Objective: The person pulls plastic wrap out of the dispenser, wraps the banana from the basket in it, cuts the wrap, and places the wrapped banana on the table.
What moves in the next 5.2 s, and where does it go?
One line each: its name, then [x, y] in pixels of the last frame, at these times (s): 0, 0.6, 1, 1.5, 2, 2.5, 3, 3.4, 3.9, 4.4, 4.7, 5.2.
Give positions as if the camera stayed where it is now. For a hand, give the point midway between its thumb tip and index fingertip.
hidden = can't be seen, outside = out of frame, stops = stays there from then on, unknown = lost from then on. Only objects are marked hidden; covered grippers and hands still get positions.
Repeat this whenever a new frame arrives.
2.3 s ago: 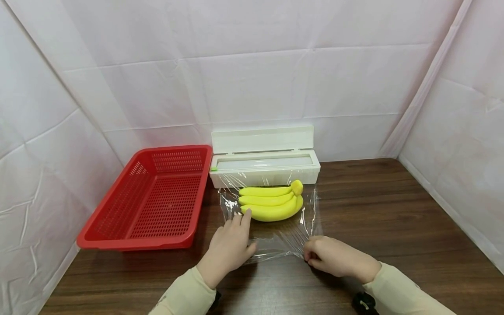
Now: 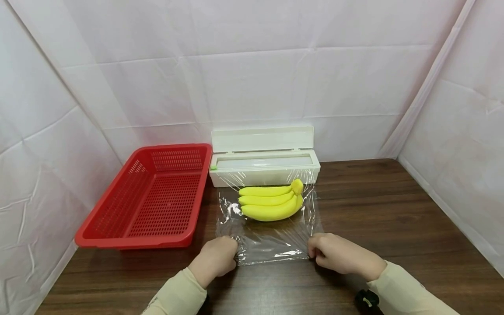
clear plastic wrap sheet: [269, 222] [269, 222] [269, 220] [269, 216] [268, 209] [268, 204] [269, 200] stops
left hand: [232, 256] [233, 255] [232, 252] [232, 243] [232, 229] [234, 220] [233, 216] [235, 213] [240, 210] [246, 209] stops
right hand: [315, 253] [315, 252] [316, 251] [318, 241] [317, 230] [316, 220] [313, 210] [310, 206] [307, 203] [306, 204] [305, 202] [298, 200]

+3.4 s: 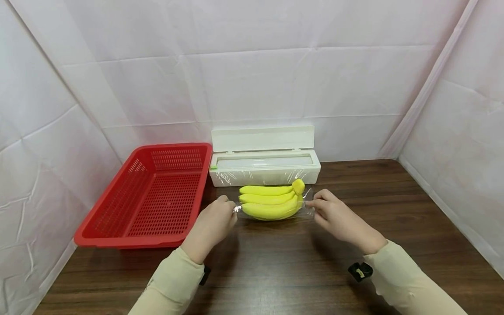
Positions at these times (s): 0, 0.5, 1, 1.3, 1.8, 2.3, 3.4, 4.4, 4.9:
left hand: [236, 213] [241, 210] [247, 208] [248, 206] [248, 207] [249, 209] [274, 213] [274, 213] [275, 200]
right hand: [310, 206] [307, 203] [306, 204] [305, 203] [298, 200] [293, 198] [296, 196] [294, 191] [297, 187]

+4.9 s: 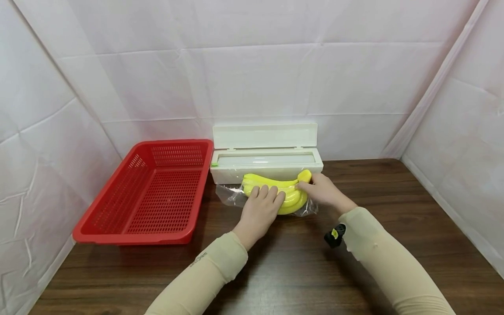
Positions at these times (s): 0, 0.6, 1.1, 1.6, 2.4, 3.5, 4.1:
left hand: [277, 199] [278, 191] [276, 191] [275, 194] [273, 190] [269, 191] [268, 195]
right hand: [299, 185] [299, 181] [302, 175] [282, 196] [280, 189] [277, 192] [277, 196]

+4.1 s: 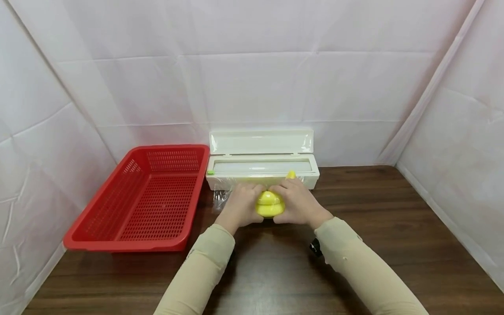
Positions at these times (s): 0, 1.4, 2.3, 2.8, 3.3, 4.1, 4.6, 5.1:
yellow banana bunch: [269, 201] [269, 212] [269, 217] [268, 220] [269, 218] [269, 213] [268, 209] [271, 208]
clear plastic wrap sheet: [265, 196] [265, 202] [265, 205] [265, 207] [265, 206] [264, 204] stops
left hand: [264, 202] [266, 211] [266, 215] [266, 218] [266, 214] [271, 211] [269, 208] [269, 205]
right hand: [274, 202] [273, 211] [275, 214] [276, 216] [275, 216] [274, 209] [273, 205] [276, 202]

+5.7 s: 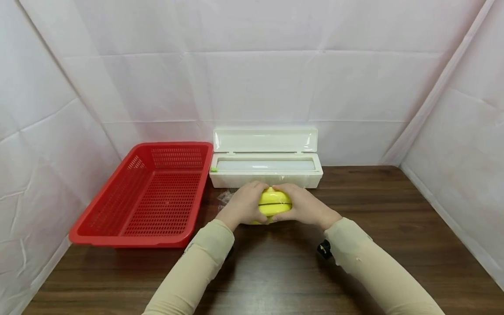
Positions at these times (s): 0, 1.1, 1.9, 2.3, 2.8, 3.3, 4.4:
right hand: [273, 201] [272, 199] [273, 202] [275, 200] [277, 195] [274, 191] [278, 197]

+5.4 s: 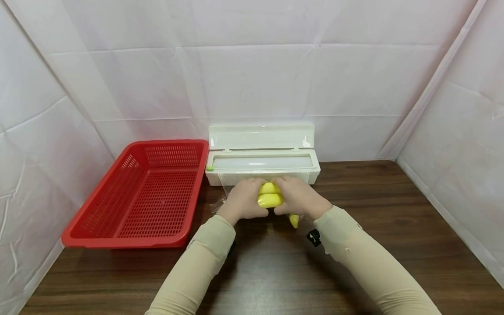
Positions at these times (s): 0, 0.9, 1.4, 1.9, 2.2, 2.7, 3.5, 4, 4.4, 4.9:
yellow banana bunch: [269, 199] [269, 208] [270, 212] [270, 214] [270, 212] [269, 210] stops
left hand: [267, 196] [268, 203] [268, 207] [267, 208] [269, 207] [269, 203] [271, 204] [272, 203] [269, 193] [263, 187]
right hand: [276, 197] [277, 204] [277, 205] [276, 206] [275, 203] [276, 205] [273, 201] [272, 199] [273, 194] [276, 187]

